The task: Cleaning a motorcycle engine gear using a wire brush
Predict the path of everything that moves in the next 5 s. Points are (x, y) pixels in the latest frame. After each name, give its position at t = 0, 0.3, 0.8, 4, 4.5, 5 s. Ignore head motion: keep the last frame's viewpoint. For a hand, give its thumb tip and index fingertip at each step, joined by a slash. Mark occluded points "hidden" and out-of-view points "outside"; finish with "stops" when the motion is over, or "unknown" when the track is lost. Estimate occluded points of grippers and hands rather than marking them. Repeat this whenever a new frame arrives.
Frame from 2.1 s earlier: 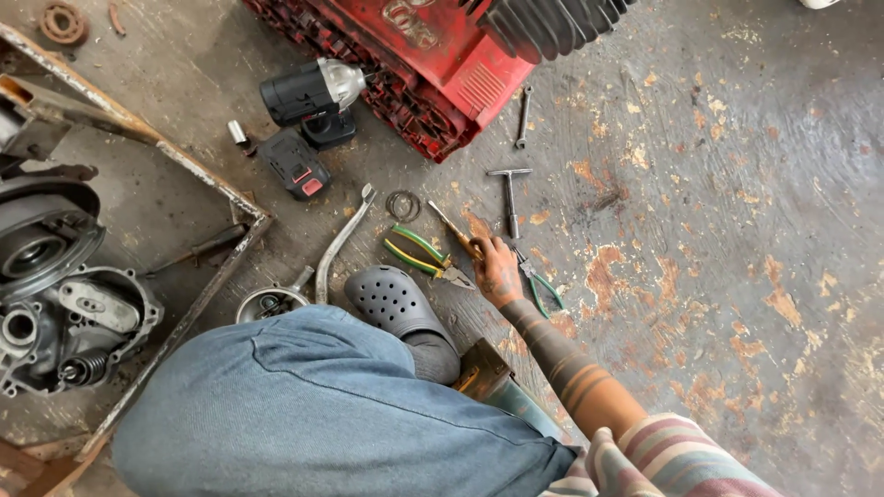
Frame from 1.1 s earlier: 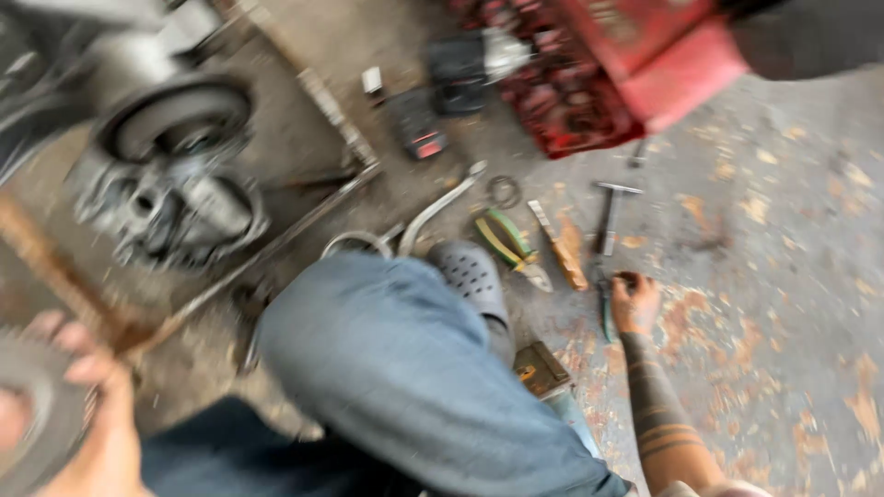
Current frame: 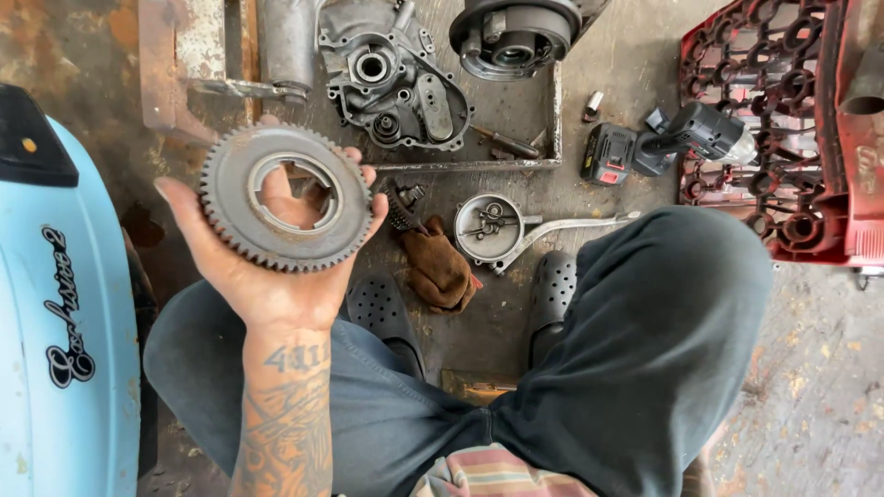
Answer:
steel gear with large center hole: (287, 197) (257, 195) (294, 207) (197, 202) (198, 190) (168, 171)
red-handled wire brush: (475, 282) (475, 282) (475, 282) (475, 282) (442, 268) (492, 233)
left hand: (165, 193)/(281, 116) (132, 196)/(250, 118) (192, 189)/(298, 133) (108, 218)/(177, 112) (94, 192)/(160, 96) (11, 175)/(128, 58)
right hand: (744, 389)/(757, 385) (853, 365)/(870, 357) (876, 398)/(871, 372) (751, 258)/(776, 227) (446, 284)/(453, 276) (545, 254)/(543, 240)

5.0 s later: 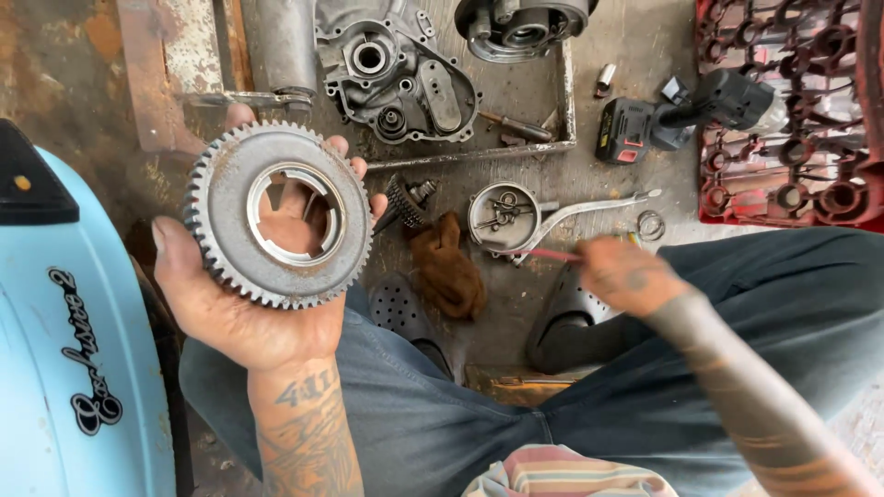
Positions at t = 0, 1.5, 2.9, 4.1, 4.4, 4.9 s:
steel gear with large center hole: (280, 214) (688, 217) (676, 185) (685, 167) (683, 177) (740, 188)
red-handled wire brush: (541, 254) outside outside outside outside outside
left hand: (167, 228)/(244, 110) (649, 156)/(722, 153) (642, 157)/(688, 133) (635, 160)/(677, 76) (636, 175)/(678, 89) (695, 193)/(756, 77)
right hand: (585, 271)/(582, 256) (742, 260)/(742, 226) (795, 217)/(805, 193) (790, 232)/(800, 209) (750, 218)/(757, 197) (727, 226)/(731, 203)

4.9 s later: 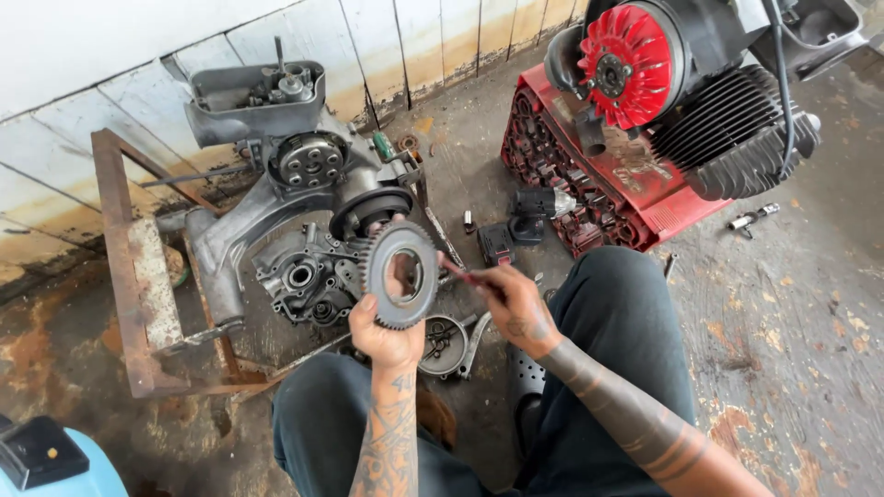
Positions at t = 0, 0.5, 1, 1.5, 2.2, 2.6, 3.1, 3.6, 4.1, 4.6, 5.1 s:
steel gear with large center hole: (401, 275) (397, 284) (399, 281) (379, 292) (398, 291) (422, 293) (430, 297) (427, 295) (466, 309) (444, 308) (440, 315)
red-handled wire brush: (466, 276) (469, 274) (469, 317) (476, 323) (514, 293) (527, 283) (519, 289) (505, 336) (492, 333) (487, 356) (474, 352)
left hand: (371, 287)/(378, 231) (344, 291)/(369, 239) (338, 287)/(374, 235) (338, 307)/(345, 247) (339, 299)/(360, 251) (369, 289)/(396, 239) (364, 288)/(411, 241) (367, 284)/(409, 240) (411, 293)/(458, 269) (390, 292)/(430, 252) (404, 295)/(419, 259)
right hand: (480, 285)/(472, 272) (492, 290)/(481, 278) (493, 342)/(483, 326) (499, 345)/(489, 330) (523, 318)/(517, 304) (541, 311)/(535, 300) (546, 301)/(537, 294) (532, 355)/(521, 340) (531, 346)/(511, 329) (528, 367)/(507, 349) (513, 351)/(497, 338)

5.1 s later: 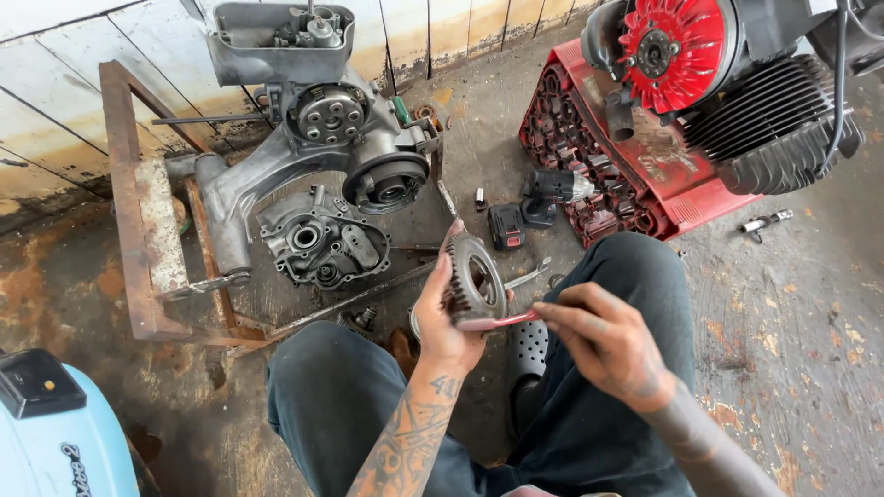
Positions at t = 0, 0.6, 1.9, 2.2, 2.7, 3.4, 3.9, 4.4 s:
steel gear with large center hole: (475, 280) (472, 288) (469, 282) (429, 272) (431, 272) (488, 296) (481, 298) (470, 306)
red-handled wire brush: (511, 320) (528, 300) (517, 264) (512, 312) (502, 330) (543, 291) (530, 238) (493, 294)
left hand: (442, 255)/(456, 221) (432, 257)/(459, 223) (425, 273)/(466, 215) (385, 277)/(412, 206) (387, 278)/(407, 211) (443, 280)/(473, 239) (435, 289)/(446, 268) (427, 280)/(478, 277)
right hand: (552, 322)/(537, 308) (554, 307)/(548, 295) (528, 270)/(531, 260) (538, 314)/(536, 305) (525, 342)/(522, 328) (567, 308)/(562, 294) (507, 272)/(505, 272) (469, 325)/(471, 307)

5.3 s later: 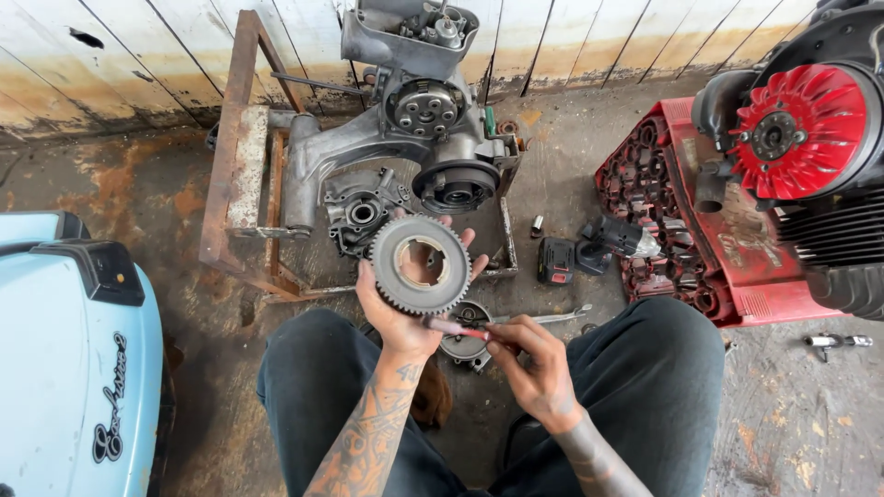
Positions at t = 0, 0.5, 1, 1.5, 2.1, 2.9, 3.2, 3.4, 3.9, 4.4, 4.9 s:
steel gear with large center hole: (420, 265) (375, 263) (395, 268) (424, 278) (451, 294) (476, 320) (472, 320) (468, 317) (466, 324) (444, 305) (438, 304)
red-handled wire brush: (477, 334) (492, 317) (464, 342) (463, 342) (526, 287) (507, 303) (511, 303) (486, 337) (515, 324) (522, 326) (531, 310)
left hand: (363, 260)/(404, 210) (325, 269)/(335, 222) (344, 270)/(368, 212) (364, 268)/(417, 209) (410, 288)/(464, 230) (441, 279)/(498, 264) (436, 278)/(495, 261) (436, 277)/(491, 261) (470, 288)/(466, 260) (461, 285)/(438, 243) (454, 286)/(417, 241)
right hand: (495, 343)/(490, 326) (498, 326)/(496, 319) (481, 348)/(477, 331) (486, 350)/(484, 331) (534, 307)/(538, 286) (523, 317)/(526, 292) (521, 324)/(522, 301) (513, 340)/(513, 317) (531, 330)/(525, 316) (540, 320)/(547, 308) (537, 311)/(545, 299)

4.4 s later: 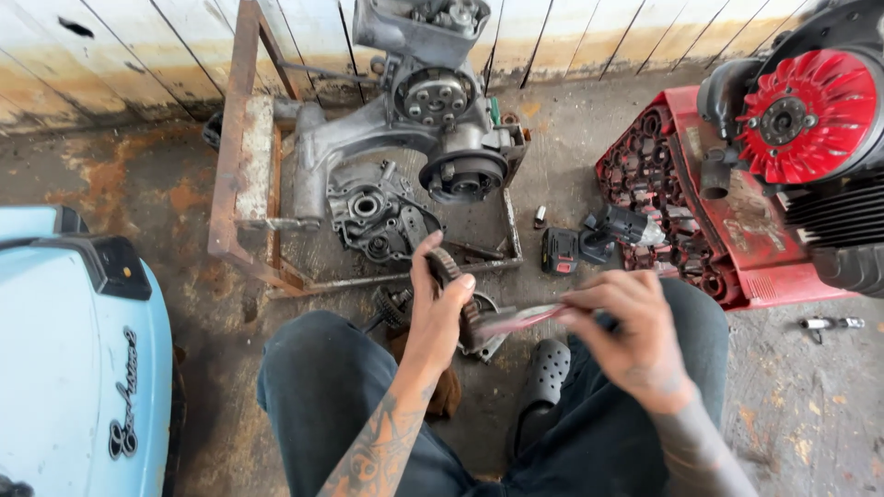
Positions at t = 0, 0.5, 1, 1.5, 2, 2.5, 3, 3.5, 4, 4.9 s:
steel gear with large center hole: (454, 297) (448, 296) (455, 294) (446, 288) (449, 285) (507, 278) (586, 258) (581, 257) (535, 260) (412, 188)
red-handled wire brush: (536, 316) (545, 299) (519, 308) (568, 260) (471, 264) (526, 249) (609, 241) (603, 240) (554, 244) (425, 139)
left hand: (473, 277)/(445, 235) (465, 278)/(424, 233) (470, 271)/(444, 238) (451, 257)/(430, 231) (445, 234)/(424, 236) (422, 256)/(400, 236) (389, 282)/(366, 262) (403, 294)/(396, 278) (434, 289)/(424, 238) (455, 264)/(377, 130)
right hand: (554, 310)/(561, 297) (552, 301)/(559, 288) (538, 301)/(546, 289) (576, 262)/(576, 256) (447, 315)/(457, 306) (510, 282)/(514, 283) (581, 268)/(584, 265) (590, 265)/(580, 259) (542, 272)/(538, 264) (442, 202)/(411, 179)

